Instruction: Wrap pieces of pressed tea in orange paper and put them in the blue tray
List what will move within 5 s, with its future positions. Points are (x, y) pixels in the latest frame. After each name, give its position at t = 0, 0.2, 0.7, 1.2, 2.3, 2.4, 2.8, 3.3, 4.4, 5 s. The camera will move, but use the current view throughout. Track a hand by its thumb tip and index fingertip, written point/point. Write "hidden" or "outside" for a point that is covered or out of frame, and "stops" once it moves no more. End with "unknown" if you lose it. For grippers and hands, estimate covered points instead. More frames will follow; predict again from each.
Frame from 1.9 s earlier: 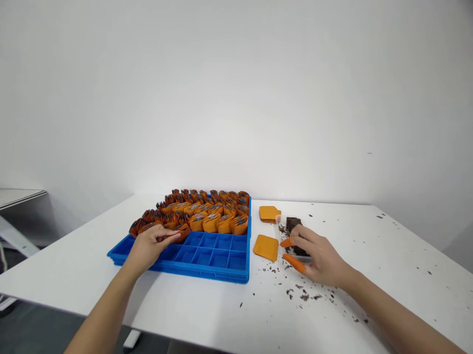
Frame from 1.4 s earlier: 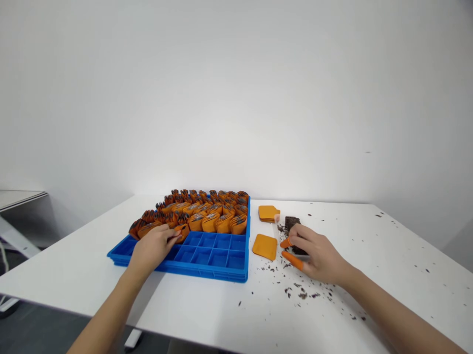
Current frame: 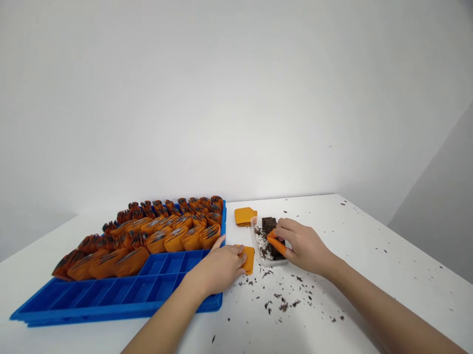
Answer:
orange paper wrapper: (247, 259) (247, 260) (244, 264) (244, 243) (253, 246) (252, 245) (252, 252) (254, 252) (256, 257) (257, 257)
left hand: (246, 265)/(246, 267) (244, 255)/(241, 264) (247, 259)/(242, 265) (241, 233)/(228, 252) (259, 255)/(257, 257) (256, 252)/(252, 258) (259, 251)/(250, 253) (269, 256)/(259, 248) (274, 269)/(256, 250) (277, 277)/(257, 250)
right hand: (277, 238)/(277, 242) (275, 239)/(275, 242) (264, 252)/(265, 247) (260, 251)/(261, 235) (274, 246)/(277, 245) (279, 244)/(282, 243) (287, 252)/(293, 257) (285, 253)/(291, 254) (284, 235)/(304, 238) (281, 240)/(287, 249)

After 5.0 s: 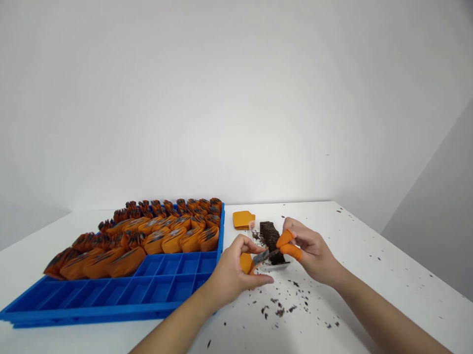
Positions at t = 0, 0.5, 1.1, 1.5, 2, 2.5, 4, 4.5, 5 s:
orange paper wrapper: (256, 261) (257, 265) (256, 266) (254, 267) (254, 264) (255, 261) (142, 270) (118, 261) (120, 258)
dark pressed tea piece: (272, 254) (267, 259) (260, 260) (262, 266) hidden hidden hidden hidden hidden
left hand: (275, 281)/(256, 253) (276, 284)/(257, 255) (273, 278)/(257, 255) (261, 275)/(259, 258) (258, 268)/(254, 263) (253, 267)/(255, 264) (144, 269)/(137, 274) (121, 261)/(122, 266) (123, 257)/(120, 267)
right hand: (281, 244)/(286, 253) (280, 245)/(283, 252) (269, 263)/(270, 262) (266, 271)/(266, 263) (263, 264)/(271, 262) (264, 265)/(263, 263) (266, 268)/(268, 262) (266, 269)/(275, 267) (267, 274)/(265, 268)

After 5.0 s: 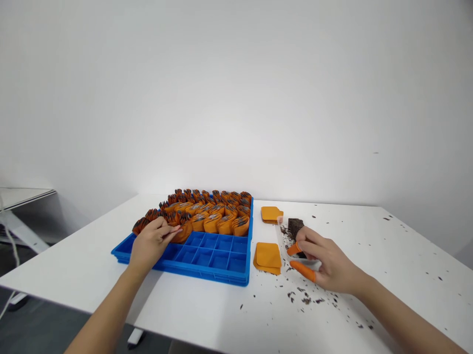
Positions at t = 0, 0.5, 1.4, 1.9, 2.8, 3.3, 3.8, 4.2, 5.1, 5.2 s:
orange paper wrapper: (268, 255) (268, 255) (268, 255) (271, 255) (281, 247) (278, 262) (278, 263) (276, 261) (274, 255) (274, 256)
dark pressed tea piece: hidden hidden hidden hidden hidden hidden (304, 250) (303, 249) (295, 243) (295, 243)
left hand: (179, 228)/(176, 235) (180, 233)/(176, 243) (244, 256)/(246, 256) (271, 264)/(271, 258) (276, 248)/(278, 260) (283, 261)/(293, 262) (287, 267)/(272, 271) (285, 262)/(276, 266) (282, 256)/(268, 252) (284, 261)/(273, 250)
right hand: (295, 260)/(293, 255) (294, 261)/(292, 258) (298, 251)/(302, 259) (300, 252)/(303, 257) (295, 243)/(304, 252) (288, 260)/(297, 264) (305, 241)/(312, 246) (310, 254)/(319, 259) (305, 234)/(317, 248) (307, 233)/(314, 248)

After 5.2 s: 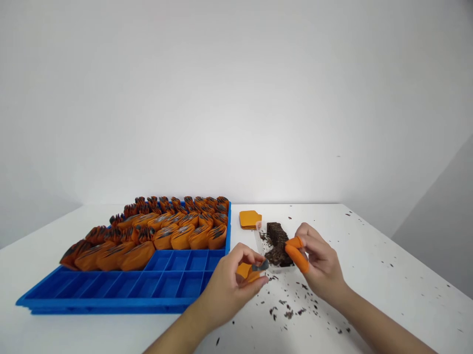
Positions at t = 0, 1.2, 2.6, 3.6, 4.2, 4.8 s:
orange paper wrapper: (255, 271) (259, 278) (253, 274) (255, 280) (143, 258) (131, 258)
dark pressed tea piece: (277, 256) (268, 267) (264, 262) hidden hidden hidden
left hand: (266, 279)/(254, 267) (274, 292)/(261, 267) (250, 280)/(256, 269) (266, 282)/(267, 279) (143, 261)/(142, 262) (137, 256)/(135, 258)
right hand: (289, 244)/(297, 259) (282, 260)/(280, 263) (260, 281)/(265, 276) (270, 266)/(273, 271) (271, 275)/(268, 260) (272, 278)/(270, 267)

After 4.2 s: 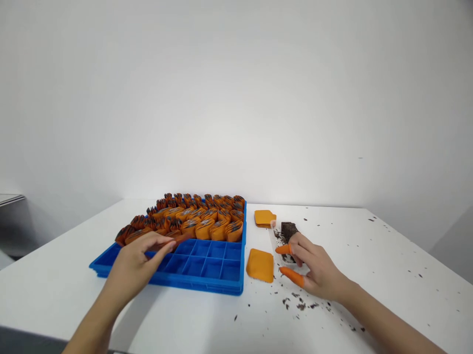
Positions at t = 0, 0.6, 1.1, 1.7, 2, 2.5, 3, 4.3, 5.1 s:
orange paper wrapper: (177, 239) (166, 240) (167, 240) (167, 241) (169, 240) hidden hidden hidden hidden
orange paper wrapper: (260, 265) (260, 265) (260, 265) (260, 265) (260, 265) (267, 266) (267, 265) (279, 259) (283, 267)
left hand: (177, 242)/(175, 243) (170, 239)/(168, 242) (169, 241)/(169, 248) (167, 240)/(163, 242) (168, 243)/(165, 243) (268, 290)/(270, 269) (265, 259)/(268, 262) (281, 267)/(287, 256) (276, 263)/(287, 266)
right hand: (284, 265)/(282, 252) (285, 267)/(283, 258) (284, 273)/(280, 264) (284, 271)/(279, 263) (284, 269)/(280, 262) (290, 250)/(289, 258) (287, 251)/(290, 257) (284, 259)/(306, 264) (298, 231)/(301, 237)

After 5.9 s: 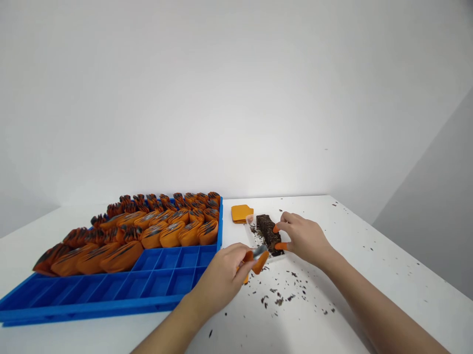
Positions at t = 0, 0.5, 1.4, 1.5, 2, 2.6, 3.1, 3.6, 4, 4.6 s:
orange paper wrapper: (259, 261) (259, 261) (257, 259) (257, 260) (257, 259) (256, 259) (253, 260) (249, 258) stops
dark pressed tea piece: (275, 246) (274, 242) (271, 238) (269, 237) (264, 240) (258, 246) (258, 249) (256, 248) (258, 251) (258, 254)
left hand: (254, 257)/(250, 269) (256, 257)/(250, 268) (255, 257)/(252, 263) (255, 257)/(252, 261) (255, 257)/(254, 259) (255, 257)/(248, 266) (264, 271)/(250, 260) (258, 264)/(250, 243) (256, 263)/(250, 237) (256, 265)/(249, 238)
right hand: (281, 243)/(279, 233) (280, 238)/(281, 233) (275, 229)/(279, 236) (273, 231)/(278, 239) (271, 237)/(277, 243) (267, 245)/(273, 249) (265, 250)/(271, 252) (265, 252)/(276, 257) (267, 257)/(279, 258) (268, 261)/(277, 261)

